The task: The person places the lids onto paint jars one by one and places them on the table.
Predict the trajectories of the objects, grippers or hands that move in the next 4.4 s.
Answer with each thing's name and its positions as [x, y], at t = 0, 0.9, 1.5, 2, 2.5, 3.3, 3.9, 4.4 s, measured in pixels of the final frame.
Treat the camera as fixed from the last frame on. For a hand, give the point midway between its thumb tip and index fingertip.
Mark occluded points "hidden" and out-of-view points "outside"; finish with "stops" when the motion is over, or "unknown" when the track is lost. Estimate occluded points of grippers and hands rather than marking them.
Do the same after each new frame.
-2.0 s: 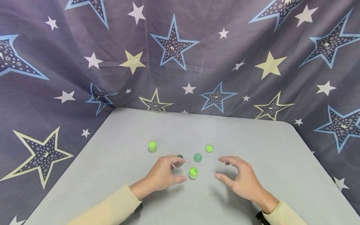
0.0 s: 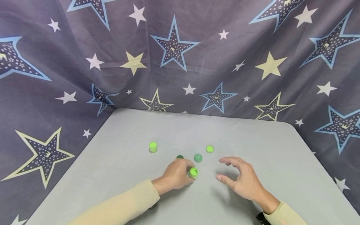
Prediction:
right hand: [213, 167] [214, 161] [214, 154] [212, 150] [210, 148] [207, 148] stops

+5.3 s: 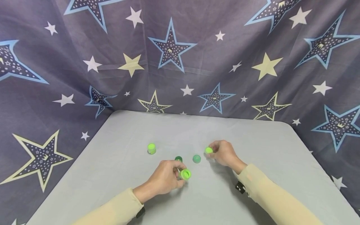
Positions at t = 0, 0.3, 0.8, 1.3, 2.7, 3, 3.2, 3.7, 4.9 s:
lime green jar lid: [209, 151] [210, 149] [212, 151] [211, 156] [205, 168] [203, 170] [202, 170] [201, 171] [199, 172]
right hand: [204, 151] [205, 150] [206, 151] [205, 156] [199, 169] [197, 171] [196, 172] [195, 173] [193, 174]

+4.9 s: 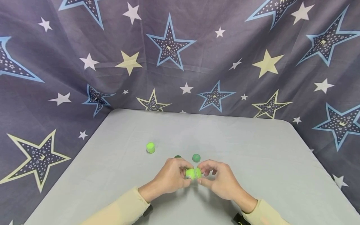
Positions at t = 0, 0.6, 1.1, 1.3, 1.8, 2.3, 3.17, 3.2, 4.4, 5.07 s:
right hand: [192, 174] [191, 176] [191, 175] [192, 175] [194, 174] [195, 166] [192, 174] stops

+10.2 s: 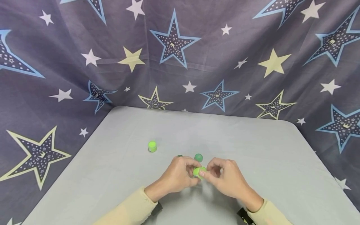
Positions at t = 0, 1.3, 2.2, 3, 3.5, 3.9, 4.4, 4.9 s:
lime green paint jar: [197, 172] [198, 172] [198, 171] [194, 163] [186, 154] [178, 148] [173, 142] [172, 142]
lime green jar lid: [202, 171] [204, 171] [204, 171] [198, 163] [188, 152] [178, 145] [173, 139] [172, 139]
left hand: [196, 175] [196, 175] [196, 174] [192, 165] [183, 156] [175, 149] [169, 142] [169, 142]
right hand: [199, 173] [198, 174] [197, 173] [201, 164] [204, 164] [205, 165] stops

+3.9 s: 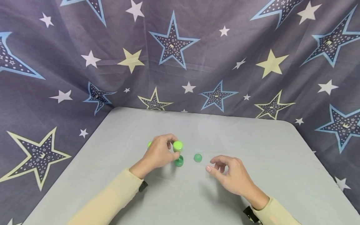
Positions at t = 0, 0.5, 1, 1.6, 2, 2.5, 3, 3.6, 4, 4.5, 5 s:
lime green paint jar: [177, 148] [172, 142] [171, 142] [171, 145] stops
lime green jar lid: [178, 145] [172, 139] [172, 139] [171, 142] stops
left hand: [175, 149] [168, 143] [168, 142] [168, 145] [167, 144] [168, 143] [170, 144] [175, 153] [176, 156] [177, 159] [176, 160]

